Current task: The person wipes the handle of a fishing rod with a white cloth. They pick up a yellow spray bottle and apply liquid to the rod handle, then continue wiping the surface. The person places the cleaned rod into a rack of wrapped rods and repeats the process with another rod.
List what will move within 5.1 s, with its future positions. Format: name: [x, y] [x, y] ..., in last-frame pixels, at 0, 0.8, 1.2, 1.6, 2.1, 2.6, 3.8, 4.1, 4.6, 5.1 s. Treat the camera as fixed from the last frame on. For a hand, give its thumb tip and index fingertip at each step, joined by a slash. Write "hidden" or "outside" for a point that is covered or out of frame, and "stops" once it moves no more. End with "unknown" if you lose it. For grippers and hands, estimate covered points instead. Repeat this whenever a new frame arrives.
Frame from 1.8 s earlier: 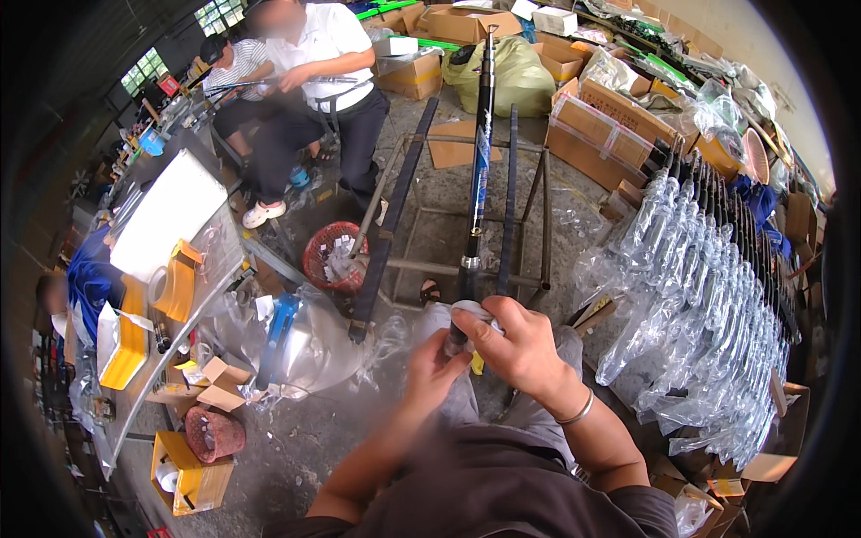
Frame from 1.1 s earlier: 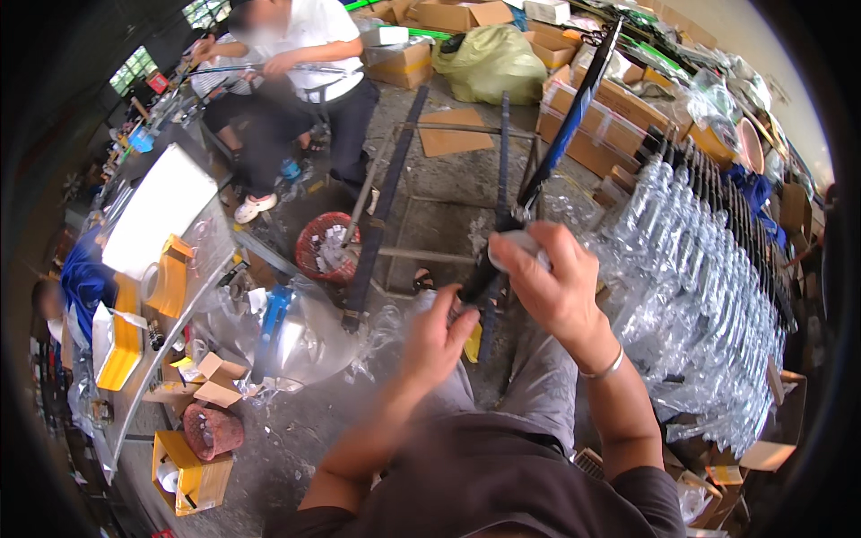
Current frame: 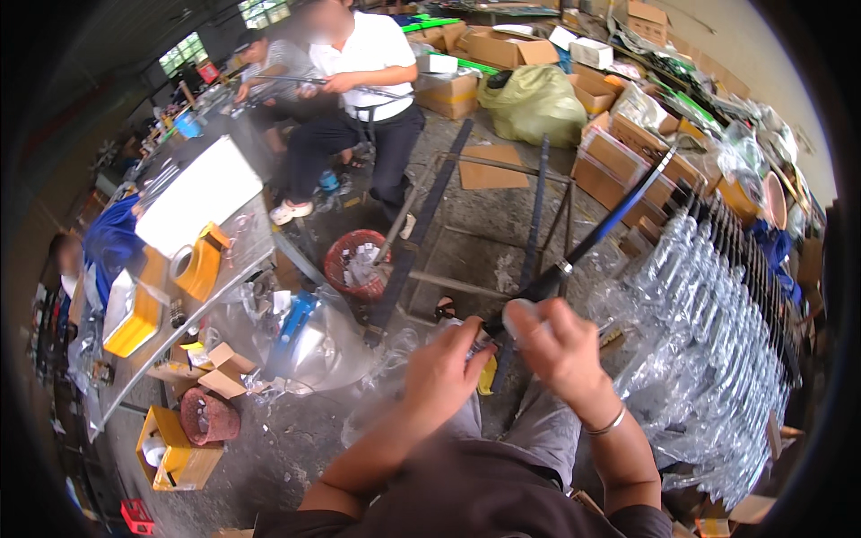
black and blue fishing rod: [564, 268] [553, 272] [551, 267] [544, 266] [554, 268] [562, 263] [556, 260] [541, 261] [545, 260] [533, 240]
white cloth: [522, 316] [521, 319] [554, 288] [502, 332] [549, 292] [518, 312] [562, 284] [560, 282] [524, 328] [548, 313]
left hand: [492, 346]/[477, 320] [488, 356]/[473, 330] [487, 359]/[475, 332] [491, 365]/[469, 334] [489, 365]/[477, 336] [485, 356]/[476, 330] [487, 367]/[487, 344] [476, 358]/[490, 348] [472, 353]/[503, 355] [472, 337]/[497, 348]
right hand: [537, 323]/[528, 296] [537, 321]/[527, 298] [540, 308]/[534, 283] [518, 343]/[507, 319] [537, 318]/[533, 292] [532, 323]/[524, 298] [544, 307]/[546, 278] [547, 303]/[542, 276] [529, 329]/[517, 311] [557, 279]/[543, 272]

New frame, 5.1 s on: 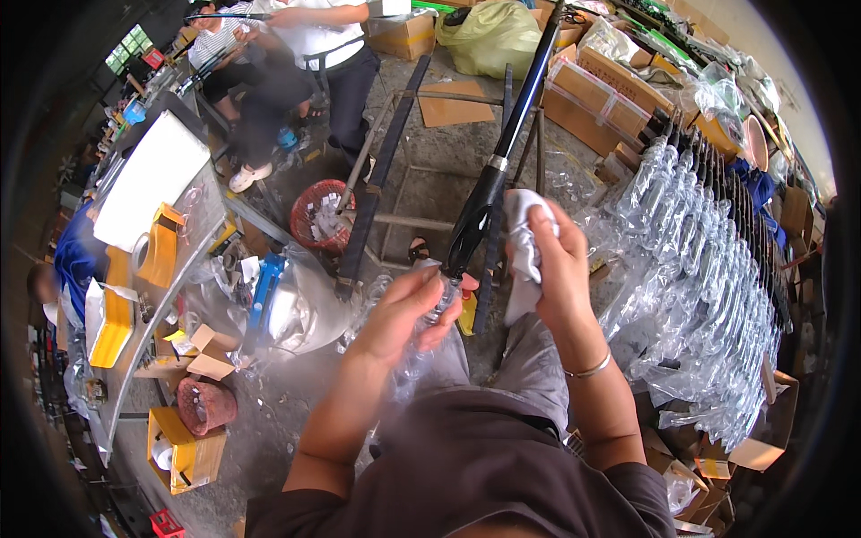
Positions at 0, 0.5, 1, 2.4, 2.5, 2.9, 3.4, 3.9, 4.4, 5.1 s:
black and blue fishing rod: [498, 163] [497, 173] [507, 176] [514, 228] [512, 241] [506, 271] [501, 270] [504, 269] [497, 247] [492, 257]
white cloth: [523, 245] [529, 236] [496, 227] [582, 210] [574, 214] [557, 231] [561, 234] [569, 233] [511, 222] [558, 184]
left hand: [438, 279]/[469, 289] [451, 281]/[438, 271] [446, 280]/[446, 256] [445, 327]/[435, 319] [439, 326]/[428, 314] [426, 353]/[431, 352] [431, 353]/[429, 356] [430, 350]/[426, 344] [423, 331]/[405, 320] [426, 354]/[418, 345]
right hand: [530, 205]/[513, 199] [536, 201]/[512, 199] [493, 251]/[485, 220] [520, 243]/[514, 229] [520, 250]/[523, 243] [513, 272]/[517, 267] [514, 274]/[518, 269] [519, 269]/[519, 261] [520, 242]/[516, 226] [561, 204]/[557, 181]

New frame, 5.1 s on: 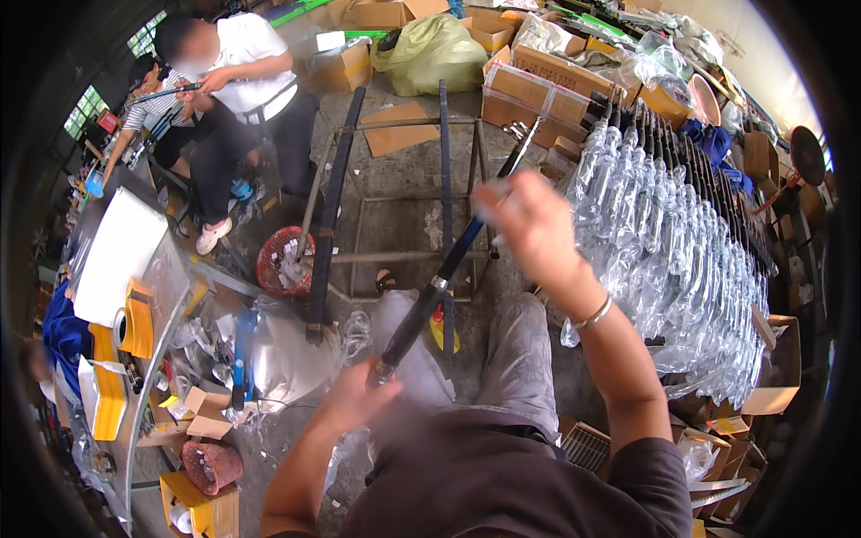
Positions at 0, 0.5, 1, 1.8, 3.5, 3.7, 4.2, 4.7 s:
black and blue fishing rod: [440, 284] [444, 237] [452, 223] [462, 242] [473, 236] [447, 233] [440, 229] [412, 250]
white cloth: [491, 200] [492, 289] [437, 318] [423, 335] [420, 309] [484, 243] [435, 271] [396, 336]
left hand: [397, 385]/[390, 378] [406, 351]/[389, 335] [412, 344]/[399, 323] [421, 356]/[407, 337] [397, 342]/[384, 321] [392, 344]/[375, 326] [399, 346]/[389, 329] [372, 361]/[394, 361]
right hand: [498, 219]/[488, 198] [495, 269]/[494, 258] [440, 325]/[431, 308] [442, 332]/[427, 311] [447, 310]/[432, 291] [474, 260]/[468, 232] [449, 291]/[431, 273] [416, 344]/[385, 337]

